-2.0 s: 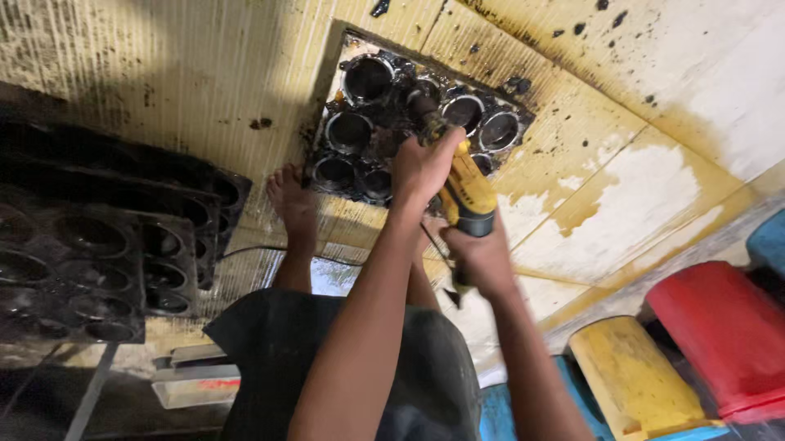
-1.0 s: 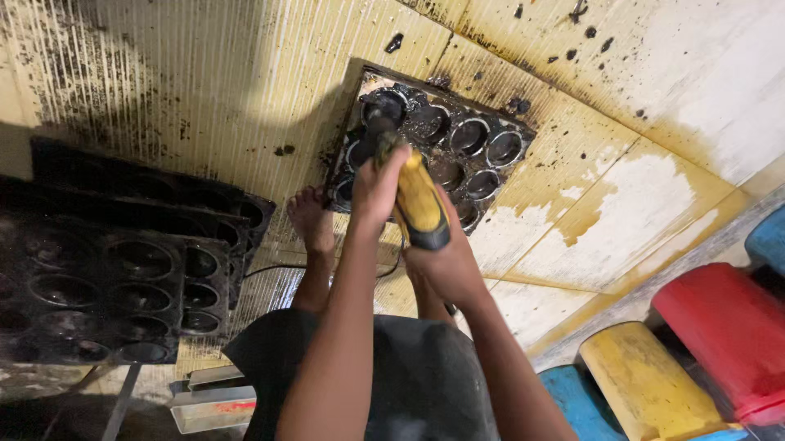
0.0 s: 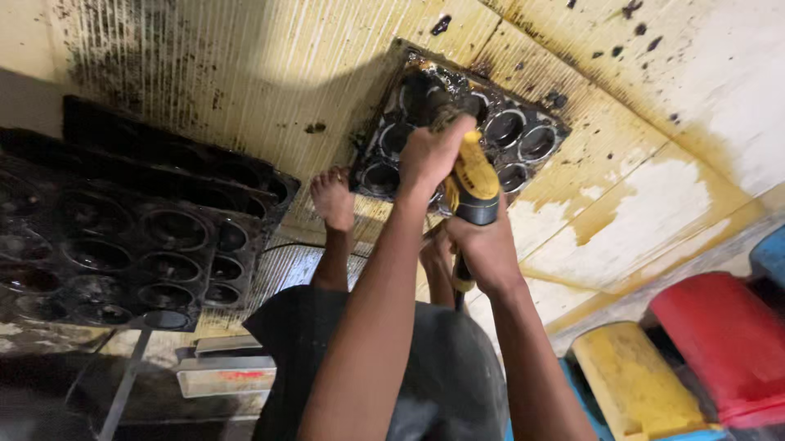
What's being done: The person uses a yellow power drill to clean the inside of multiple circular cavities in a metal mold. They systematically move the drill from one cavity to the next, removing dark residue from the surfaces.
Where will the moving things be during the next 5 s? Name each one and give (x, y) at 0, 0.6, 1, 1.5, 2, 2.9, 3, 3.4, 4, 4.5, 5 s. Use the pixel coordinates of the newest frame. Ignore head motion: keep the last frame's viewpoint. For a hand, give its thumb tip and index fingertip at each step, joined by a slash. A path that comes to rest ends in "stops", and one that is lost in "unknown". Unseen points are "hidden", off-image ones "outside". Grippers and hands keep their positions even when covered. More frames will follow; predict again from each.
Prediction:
yellow power drill: (472, 172) (470, 174) (484, 180) (477, 177) (516, 192) (529, 302) (517, 290) (508, 289) (508, 282) (504, 279) (483, 283)
black metal mold tray: (92, 255) (92, 255) (92, 255) (128, 225) (123, 265) (490, 189) stops
left hand: (467, 123)/(453, 154) (465, 123)/(449, 154) (484, 136)/(450, 156) (127, 293)/(95, 307) (156, 344)/(157, 327) (328, 156)/(299, 135) (366, 155)/(339, 141) (530, 262)/(505, 262) (521, 250)/(498, 256) (515, 250)/(486, 255) (488, 250)/(478, 253)
right hand: (454, 227)/(470, 198) (447, 226)/(458, 188) (453, 228)/(454, 221) (469, 214)/(459, 203) (544, 222)/(523, 215) (524, 348)/(516, 331) (508, 329)/(502, 319) (489, 318)/(494, 301) (493, 315)/(497, 299) (488, 317)/(498, 290) (473, 325)/(501, 282)

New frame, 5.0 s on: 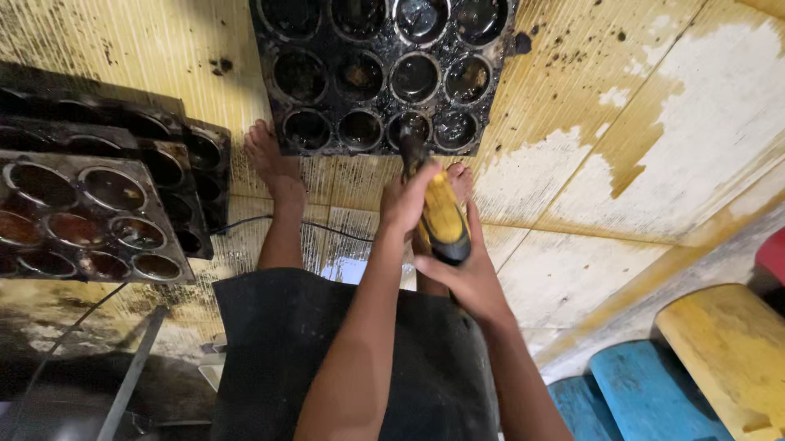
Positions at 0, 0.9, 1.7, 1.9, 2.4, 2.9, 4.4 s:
yellow power drill: (442, 211) (450, 211) (427, 227) (400, 219) (403, 215) (395, 204) (334, 204)
left hand: (439, 166)/(440, 179) (448, 160)/(436, 176) (427, 183)/(425, 201) (398, 175)/(404, 192) (400, 165)/(398, 185) (391, 162)/(393, 179) (335, 156)/(346, 174)
right hand: (425, 263)/(467, 205) (424, 255)/(430, 225) (405, 284)/(428, 224) (384, 274)/(406, 216) (379, 260)/(405, 221) (374, 255)/(404, 201) (302, 250)/(331, 188)

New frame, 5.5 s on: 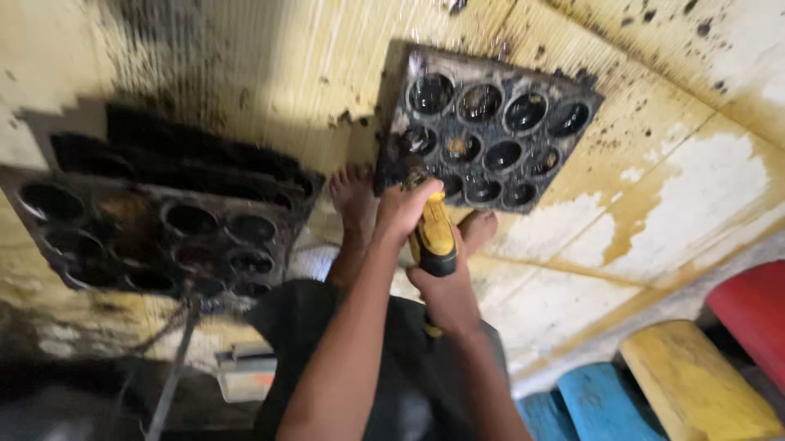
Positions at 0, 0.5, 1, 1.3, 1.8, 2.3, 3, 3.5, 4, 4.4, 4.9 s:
yellow power drill: (433, 227) (434, 215) (435, 233) (467, 251) (472, 242) (474, 229) (497, 262) (515, 244) (518, 238) (508, 243) (539, 255)
left hand: (442, 180)/(432, 190) (436, 177)/(431, 187) (442, 182)/(429, 191) (471, 204)/(463, 205) (479, 193)/(466, 203) (477, 188)/(468, 200) (500, 212)/(488, 220) (523, 200)/(502, 212) (517, 193)/(499, 206) (514, 198)/(495, 205) (550, 215)/(531, 217)
right hand: (414, 267)/(434, 218) (413, 264)/(436, 215) (411, 274)/(436, 234) (447, 297)/(477, 240) (451, 280)/(473, 233) (457, 273)/(479, 222) (478, 302)/(494, 255) (496, 281)/(521, 234) (500, 278)/(518, 233) (493, 277)/(509, 240) (522, 295)/(546, 251)

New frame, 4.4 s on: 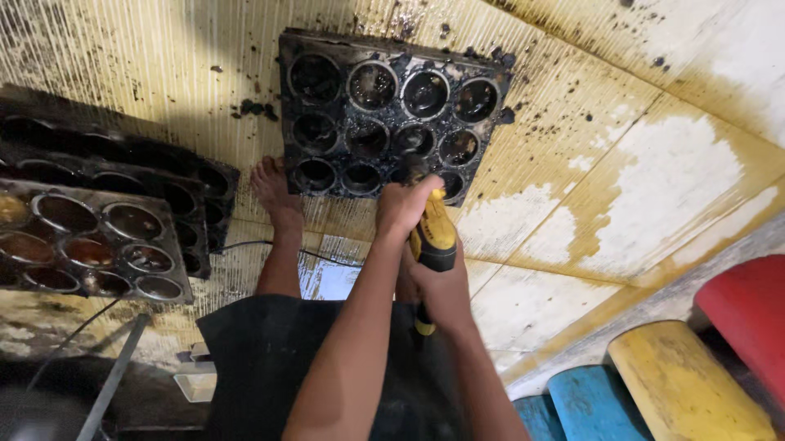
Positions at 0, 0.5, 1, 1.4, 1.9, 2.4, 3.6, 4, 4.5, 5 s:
yellow power drill: (434, 225) (469, 237) (480, 227) (480, 227) (484, 235) (488, 195) (505, 193) (491, 185) (496, 184) (448, 182)
left hand: (439, 176)/(428, 187) (479, 194)/(467, 198) (491, 182)/(474, 190) (485, 182)/(460, 192) (490, 196)/(469, 208) (491, 147)/(472, 167) (511, 145)/(486, 160) (507, 137)/(486, 152) (509, 137)/(485, 155) (452, 132)/(450, 152)
right hand: (411, 261)/(432, 221) (444, 280)/(473, 232) (459, 266)/(481, 226) (460, 265)/(469, 239) (463, 283)/(475, 250) (474, 240)/(491, 203) (474, 237)/(476, 225) (462, 227)/(469, 213) (470, 232)/(487, 209) (420, 227)/(458, 171)

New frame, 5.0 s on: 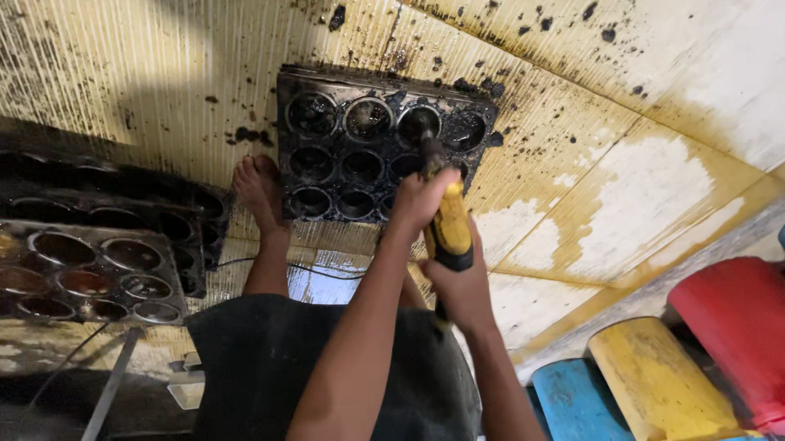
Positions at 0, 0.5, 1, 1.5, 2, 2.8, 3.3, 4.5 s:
yellow power drill: (450, 218) (458, 209) (465, 198) (406, 208) (409, 202) (370, 205) (353, 191) (351, 200)
left hand: (453, 173)/(450, 188) (458, 158)/(428, 175) (459, 147)/(445, 173) (409, 161)/(408, 176) (405, 152)/(399, 169) (364, 157)/(372, 177) (351, 139)/(359, 159) (355, 146)/(356, 167)
right hand: (425, 262)/(459, 209) (442, 252)/(445, 242) (442, 246)/(446, 233) (375, 249)/(401, 197) (376, 245)/(388, 220) (337, 254)/(357, 203) (309, 232)/(331, 203) (314, 242)/(324, 202)

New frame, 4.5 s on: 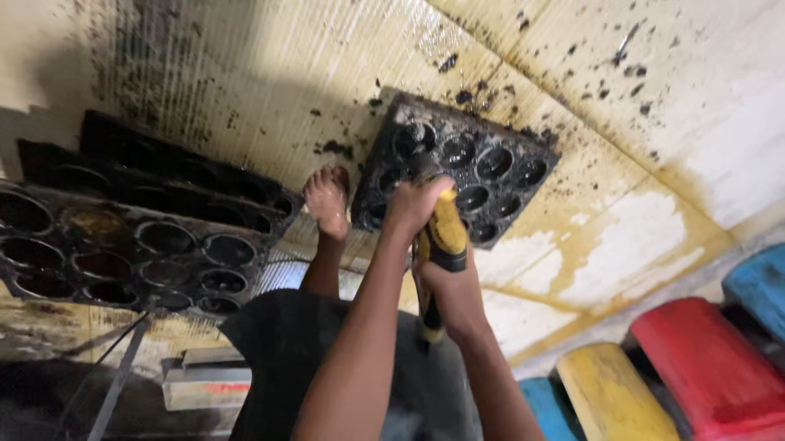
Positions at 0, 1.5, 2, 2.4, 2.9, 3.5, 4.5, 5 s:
yellow power drill: (445, 225) (500, 190) (524, 315) (533, 355) (498, 301) (491, 300) (490, 294) (491, 303)
metal mold tray with orange residue: (125, 255) (141, 295) (312, 279) (409, 198) (513, 247) stops
left hand: (451, 176)/(433, 190) (166, 320)/(165, 309) (294, 299)/(297, 299) (368, 223)/(369, 223) (514, 264)/(468, 250) (513, 270)/(472, 255) (505, 270)/(476, 260) (502, 273)/(478, 267)
right hand: (424, 262)/(431, 227) (506, 230)/(497, 221) (525, 347)/(509, 333) (531, 393)/(521, 370) (487, 335)/(509, 296) (477, 328)/(495, 298) (479, 329)/(494, 294) (481, 335)/(490, 314)

